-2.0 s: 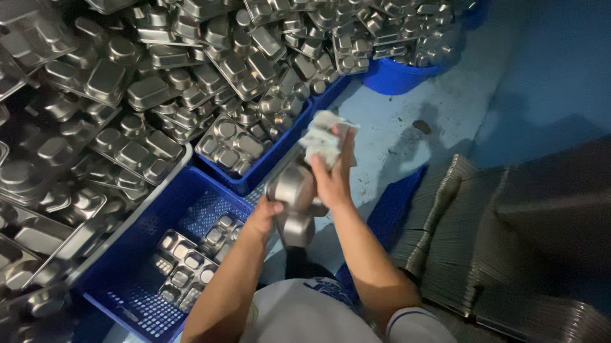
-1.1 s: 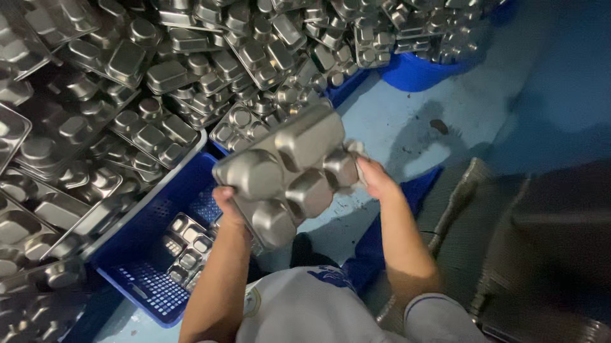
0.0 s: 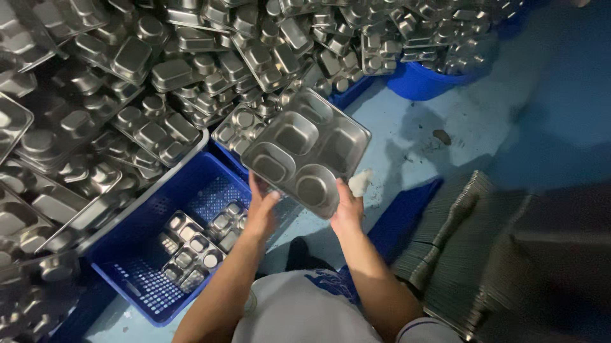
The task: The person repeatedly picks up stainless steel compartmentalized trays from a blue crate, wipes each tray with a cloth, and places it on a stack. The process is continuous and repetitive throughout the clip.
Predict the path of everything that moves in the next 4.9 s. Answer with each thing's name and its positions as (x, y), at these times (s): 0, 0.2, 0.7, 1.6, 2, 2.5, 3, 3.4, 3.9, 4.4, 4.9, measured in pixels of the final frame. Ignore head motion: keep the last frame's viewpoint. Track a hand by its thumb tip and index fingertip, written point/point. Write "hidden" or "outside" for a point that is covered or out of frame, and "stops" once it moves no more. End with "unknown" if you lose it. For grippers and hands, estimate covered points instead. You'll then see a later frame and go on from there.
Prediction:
steel compartment tray: (307, 152) (295, 147) (324, 171) (316, 166) (306, 153) (305, 146) (300, 134) (278, 134) (275, 150) (291, 181) (300, 174)
white wiping cloth: (359, 183) (343, 187) (289, 157) (286, 170) (307, 188) (281, 204) (346, 131) (306, 153) (352, 131) (334, 157) (309, 149)
left hand: (281, 197)/(257, 159) (258, 187)/(276, 168) (281, 183)/(293, 170) (251, 190)/(277, 177) (274, 176)/(279, 158) (266, 172)/(272, 150) (248, 175)/(255, 148) (242, 178)/(249, 154) (236, 186)/(248, 165) (256, 201)/(264, 176) (266, 186)/(277, 171)
right hand: (339, 181)/(345, 173) (327, 187)/(338, 175) (304, 198)/(297, 174) (310, 172)/(308, 151) (295, 220)/(294, 209) (295, 193)/(286, 178) (331, 174)/(336, 141) (317, 165)/(309, 142) (356, 143)/(368, 117) (330, 141)/(329, 138) (294, 197)/(302, 154)

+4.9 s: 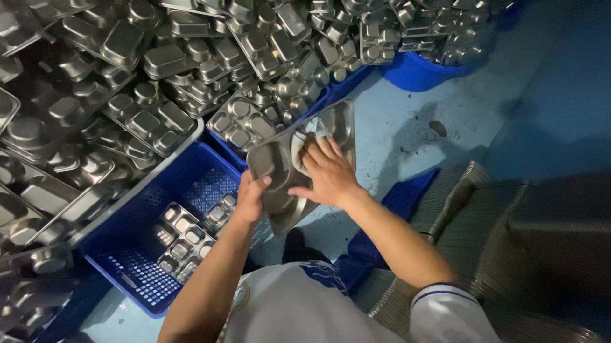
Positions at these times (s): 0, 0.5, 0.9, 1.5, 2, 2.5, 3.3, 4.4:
steel compartment tray: (298, 167) (300, 157) (298, 145) (319, 124) (318, 123) (377, 131) (563, 121) outside
white wiping cloth: (307, 141) (305, 138) (295, 135) (313, 203) (339, 214) (443, 115) (472, 188) (510, 210)
left hand: (264, 179)/(275, 163) (269, 181)/(275, 156) (262, 182)/(259, 151) (299, 198)/(286, 150) (250, 153)/(272, 150) (319, 154)/(329, 169) (490, 160)/(474, 161) (554, 166)/(528, 164)
right hand: (292, 189)/(301, 146) (308, 157)/(303, 143) (302, 158)/(300, 146) (314, 182)/(303, 162) (358, 200)/(350, 179) (397, 137)/(422, 109) (455, 187)/(462, 181) (501, 216)/(495, 210)

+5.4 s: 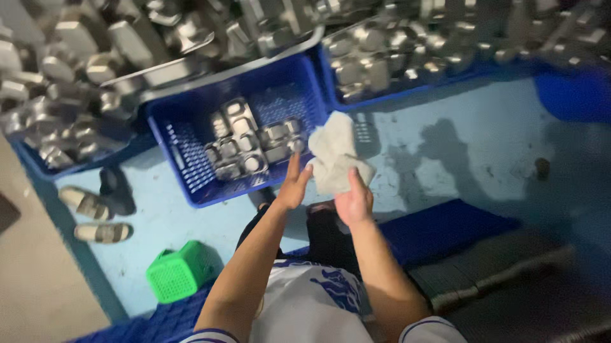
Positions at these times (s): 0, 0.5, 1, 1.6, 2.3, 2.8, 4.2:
white wiping cloth: (337, 154) (295, 164) (298, 176) (291, 177) (293, 177) (292, 173) (305, 135)
steel compartment tray: (236, 157) (236, 157) (253, 158) (260, 134) (281, 146) (287, 141) (275, 174)
left hand: (310, 166)/(298, 149) (277, 168)/(265, 164) (276, 149)/(264, 151) (245, 152)/(236, 150) (267, 148)/(270, 149) (276, 148)/(268, 150) (252, 159)/(266, 115)
right hand: (355, 171)/(342, 156) (285, 170)/(289, 168) (290, 182)/(295, 176) (299, 169)/(299, 174) (295, 181)/(300, 171) (295, 181)/(299, 169) (303, 162)/(292, 151)

